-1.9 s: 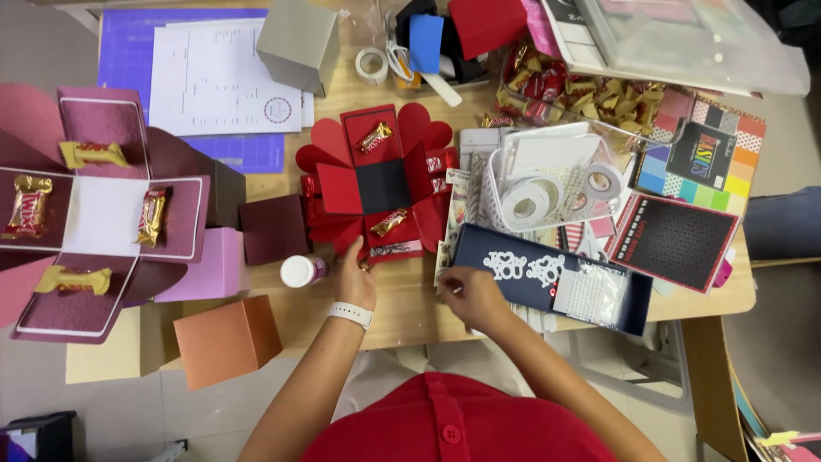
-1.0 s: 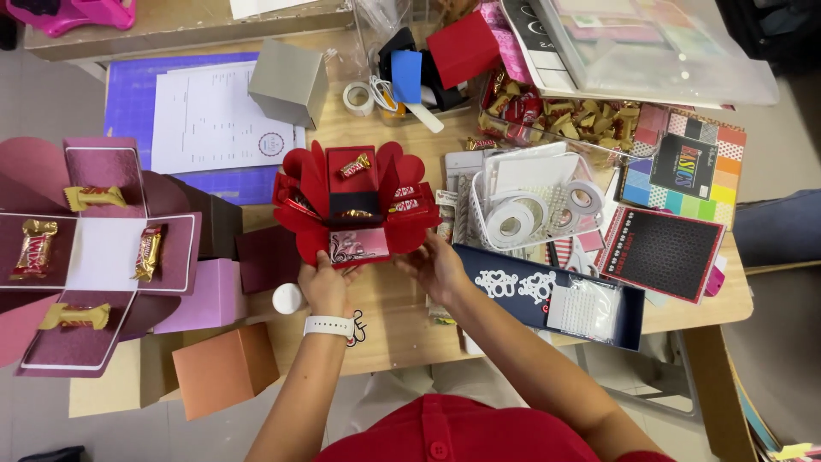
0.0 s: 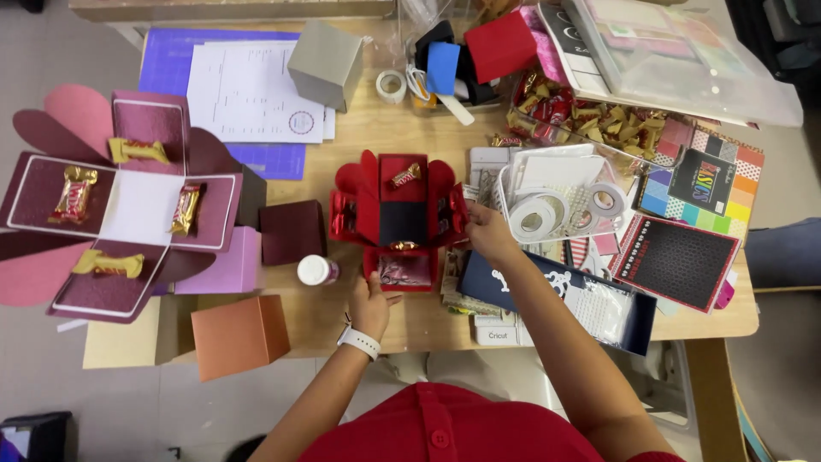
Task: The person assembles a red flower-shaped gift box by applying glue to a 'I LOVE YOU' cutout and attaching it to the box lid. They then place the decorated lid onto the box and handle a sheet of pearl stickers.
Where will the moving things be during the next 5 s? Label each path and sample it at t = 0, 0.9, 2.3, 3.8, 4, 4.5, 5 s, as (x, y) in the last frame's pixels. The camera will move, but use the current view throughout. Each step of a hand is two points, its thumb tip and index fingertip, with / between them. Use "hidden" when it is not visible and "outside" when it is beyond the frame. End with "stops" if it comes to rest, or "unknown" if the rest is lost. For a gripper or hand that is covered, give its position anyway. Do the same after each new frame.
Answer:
red flower-shaped gift box: (400, 218) (405, 221) (434, 216) (410, 242) (413, 236) (405, 232) (398, 232)
left hand: (373, 276)/(372, 266) (398, 294)/(363, 267) (405, 264)/(340, 175) (394, 309)/(352, 202) (386, 300)/(360, 191) (386, 276)/(410, 201) (404, 278)/(418, 225)
right hand: (462, 229)/(450, 204) (443, 196)/(458, 162) (509, 224)/(505, 203) (417, 306)/(420, 194) (417, 298)/(427, 186) (402, 275)/(412, 196) (432, 311)/(436, 270)

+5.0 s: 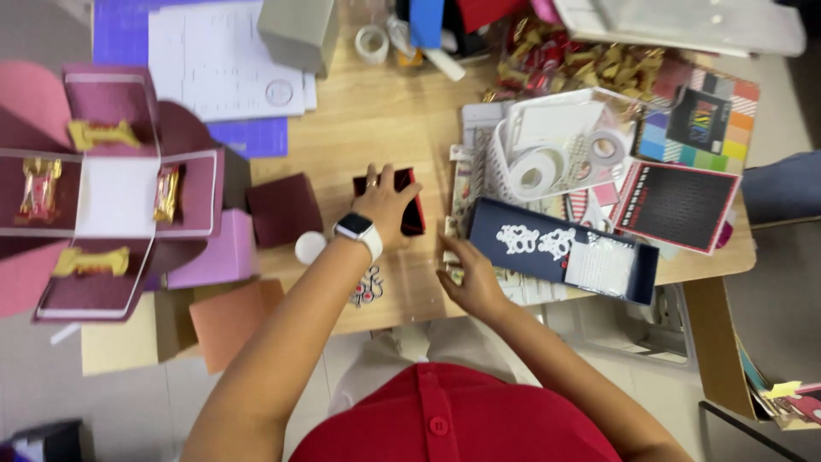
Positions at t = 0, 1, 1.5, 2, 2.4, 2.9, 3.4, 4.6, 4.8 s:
red flower-shaped gift box: (395, 200) (371, 134) (376, 150) stops
red square box lid: (490, 10) (490, 10) (491, 11) (493, 13) (419, 266) (397, 273) (392, 267) stops
'I LOVE YOU' cutout with red hearts: (367, 286) (367, 286) (367, 286) (367, 286) (364, 291) (359, 292) (392, 272) (395, 277) (398, 278)
left hand: (409, 244)/(418, 189) (403, 173)/(408, 98) (367, 303)/(350, 290) (362, 310)/(349, 310) (366, 314)/(351, 292) (355, 316)/(350, 314) (388, 295)/(384, 300) (388, 295)/(375, 284) (391, 300)/(376, 283)
right hand: (441, 274)/(441, 233) (510, 82)/(511, 50) unknown

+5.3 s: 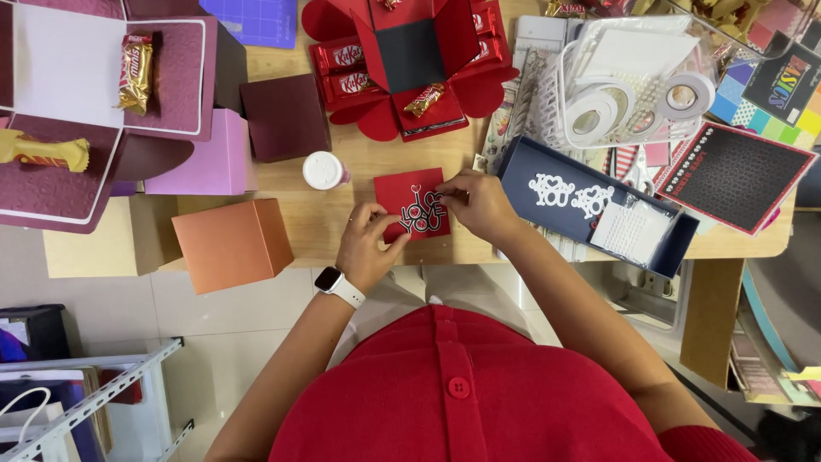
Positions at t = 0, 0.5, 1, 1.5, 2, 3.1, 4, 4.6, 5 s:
'I LOVE YOU' cutout with red hearts: (422, 212) (424, 211) (501, 198) (650, 221) (687, 219) (682, 213) (472, 223) (427, 218) (427, 215)
left hand: (410, 234)/(398, 219) (409, 234)/(399, 220) (486, 221)/(484, 204) (650, 212)/(646, 197) (683, 206)/(673, 207) (682, 196)/(676, 195) (458, 222)/(458, 216) (420, 242)/(408, 211) (417, 239)/(409, 212)
right hand: (444, 199)/(439, 188) (447, 204)/(442, 184) (507, 200)/(512, 179) (664, 220)/(676, 205) (742, 236)/(759, 213) (732, 224)/(741, 190) (494, 219)/(495, 207) (448, 205)/(449, 199) (445, 226)/(443, 193)

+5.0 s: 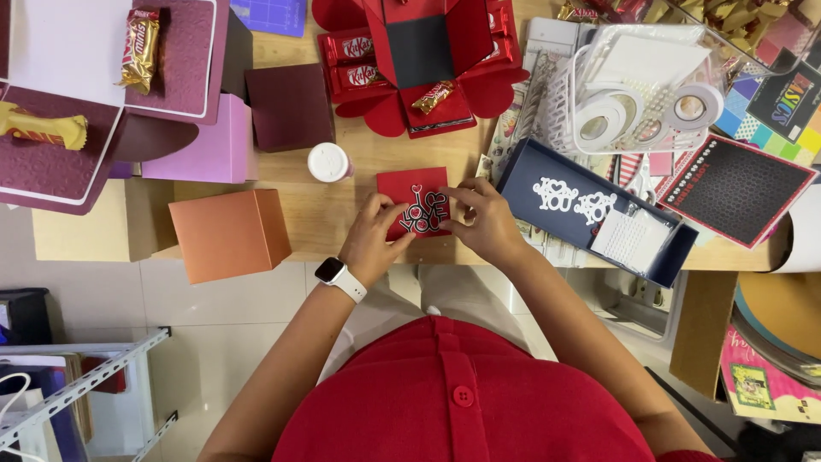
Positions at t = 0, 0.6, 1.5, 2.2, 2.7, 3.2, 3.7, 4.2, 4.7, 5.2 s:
'I LOVE YOU' cutout with red hearts: (425, 210) (423, 211) (419, 208) (413, 206) (422, 214) (397, 230) (411, 196) (416, 196) (421, 196) (429, 198)
purple and white glue bottle: (328, 163) (328, 163) (328, 163) (328, 163) (328, 163) (328, 163) (328, 163) (348, 163) (525, 107) (566, 159)
left hand: (414, 234)/(407, 206) (411, 233)/(407, 204) (407, 231)/(402, 201) (402, 232)/(396, 201) (408, 240)/(402, 207) (393, 256)/(382, 212) (357, 213)/(323, 189) (356, 176)/(337, 164) (423, 225)/(413, 178) (423, 207)/(434, 167)
right hand: (443, 222)/(443, 189) (441, 230)/(443, 193) (439, 233)/(444, 187) (438, 233)/(443, 188) (432, 201)/(430, 184) (404, 215)/(397, 201) (407, 197)/(406, 168) (336, 197)/(337, 153) (508, 121)/(530, 94) (569, 150)/(573, 143)

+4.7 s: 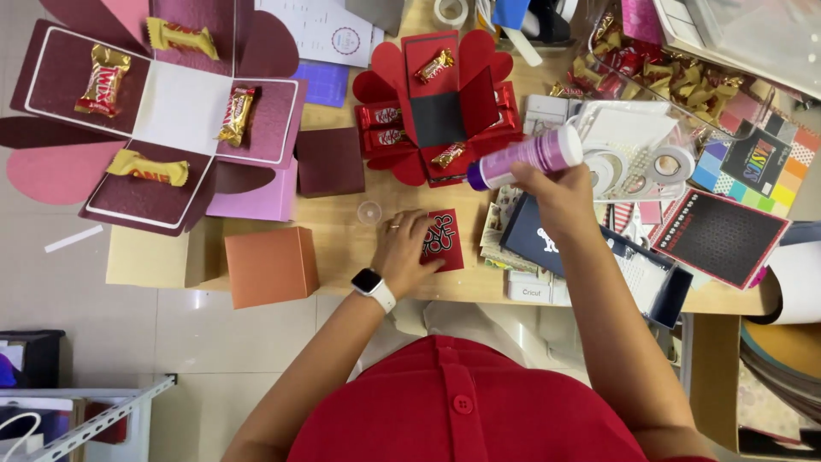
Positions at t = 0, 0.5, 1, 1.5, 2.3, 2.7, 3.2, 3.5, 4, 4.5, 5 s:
'I LOVE YOU' cutout with red hearts: (437, 234) (444, 236) (465, 208) (449, 194) (451, 226) (458, 231) stops
purple and white glue bottle: (526, 158) (567, 201) (499, 236) (473, 240) (633, 216) (598, 220) (582, 225) (579, 225) (572, 221) (579, 239) (578, 221)
left hand: (439, 259)/(431, 218) (439, 244)/(449, 209) (461, 201)/(442, 198) (467, 205)/(439, 202) (444, 246)/(452, 199) (451, 257)/(466, 193) (457, 261)/(464, 207) stops
right hand: (513, 168)/(529, 148) (564, 193)/(568, 190) (475, 255)/(482, 223) (451, 253)/(469, 215) (608, 242)/(610, 180) (559, 237)/(583, 187) (545, 246)/(569, 201) (543, 242)/(570, 202) (545, 238)/(571, 206) (536, 255)/(562, 217) (560, 231)/(583, 206)

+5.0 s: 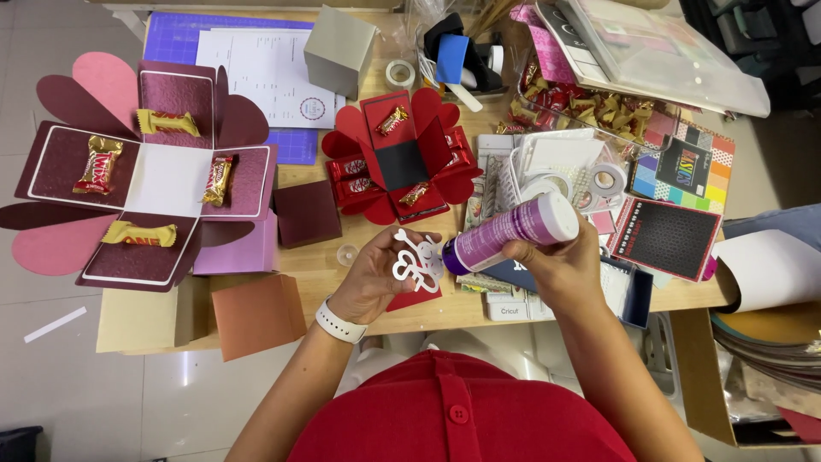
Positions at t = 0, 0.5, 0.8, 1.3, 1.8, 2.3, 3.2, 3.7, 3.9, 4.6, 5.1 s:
'I LOVE YOU' cutout with red hearts: (417, 262) (417, 263) (418, 262) (418, 264) (419, 265) (418, 265) (417, 266) (412, 268) (409, 267) (415, 272) (417, 278)
purple and white glue bottle: (509, 234) (507, 226) (513, 230) (510, 222) (507, 221) (505, 219) (499, 220) (488, 229) (489, 237) (488, 227) (480, 221)
left hand: (417, 284)/(418, 238) (417, 284)/(420, 240) (416, 283)/(418, 241) (417, 283)/(420, 243) (417, 285)/(423, 243) (417, 284)/(422, 243) (411, 285)/(411, 248) (411, 289)/(409, 250) (412, 287)/(410, 249) (414, 294)/(408, 255) (419, 301)/(414, 260)
right hand: (502, 245)/(519, 222) (501, 237)/(519, 214) (506, 239)/(525, 216) (503, 230)/(524, 207) (500, 232)/(519, 208) (496, 230)/(518, 203) (489, 233)/(511, 203) (474, 244)/(499, 212) (480, 252)/(503, 221) (479, 241)/(501, 212) (469, 235)/(493, 205)

